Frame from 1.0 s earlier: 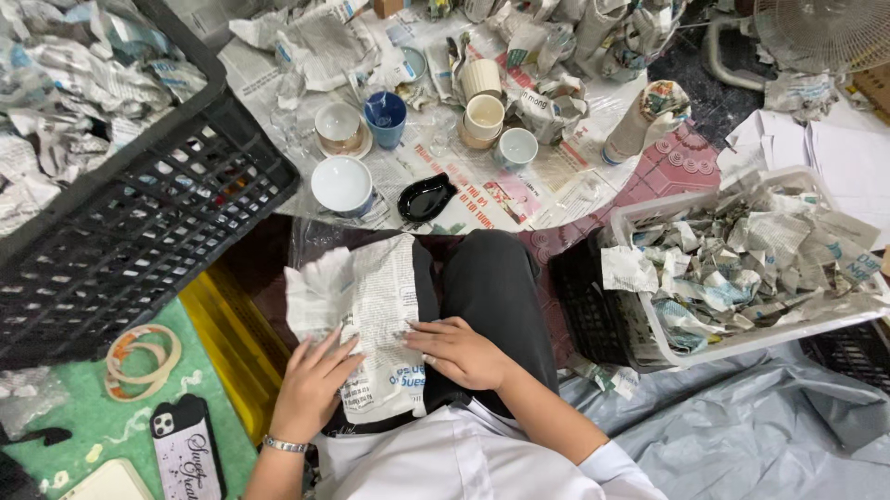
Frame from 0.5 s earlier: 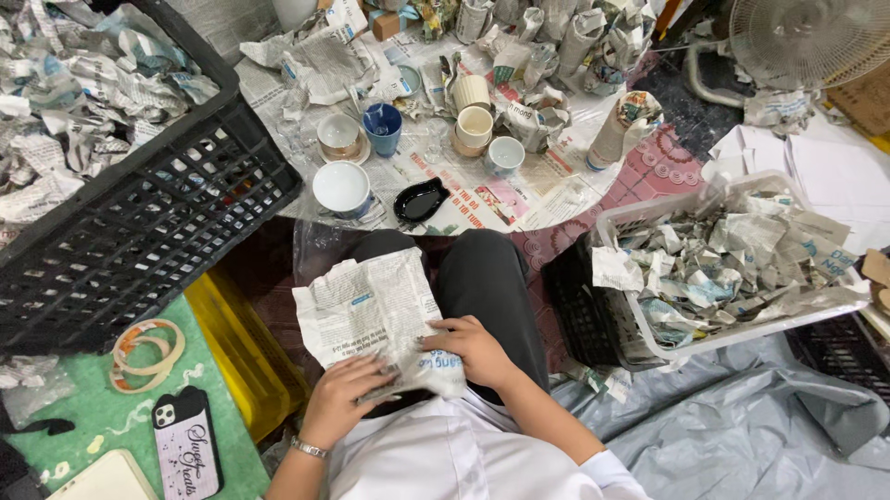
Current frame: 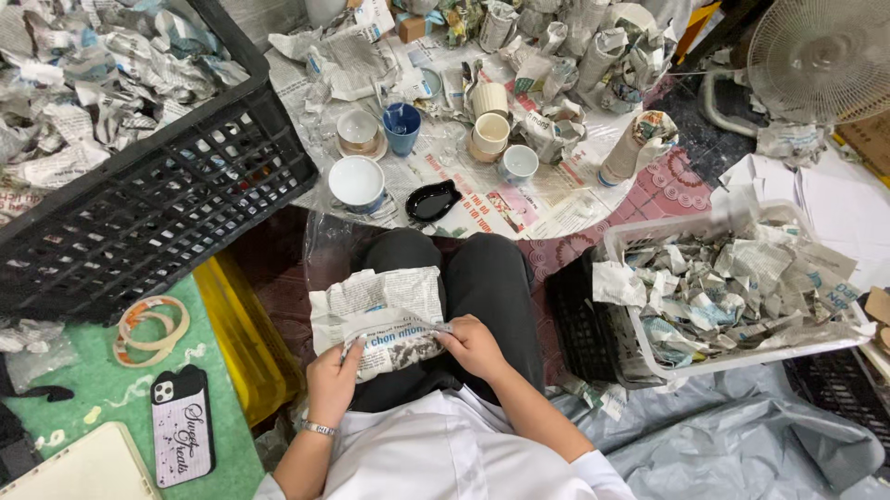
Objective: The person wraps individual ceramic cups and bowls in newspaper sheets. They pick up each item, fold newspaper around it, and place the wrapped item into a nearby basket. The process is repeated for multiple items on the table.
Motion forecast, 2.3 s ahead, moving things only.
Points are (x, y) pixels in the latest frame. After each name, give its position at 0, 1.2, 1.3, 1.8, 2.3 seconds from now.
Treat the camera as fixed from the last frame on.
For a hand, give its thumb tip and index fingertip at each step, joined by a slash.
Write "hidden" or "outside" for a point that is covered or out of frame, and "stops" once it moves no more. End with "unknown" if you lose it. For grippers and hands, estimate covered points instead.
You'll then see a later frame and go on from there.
left hand: (366, 337)/(357, 351) (418, 351)/(411, 325) (423, 359)/(421, 324) (416, 354)/(406, 312) (417, 377)/(412, 324)
right hand: (436, 335)/(436, 339) (425, 330)/(433, 343) (428, 331)/(434, 340) (431, 322)/(449, 307) (430, 324)/(426, 322)

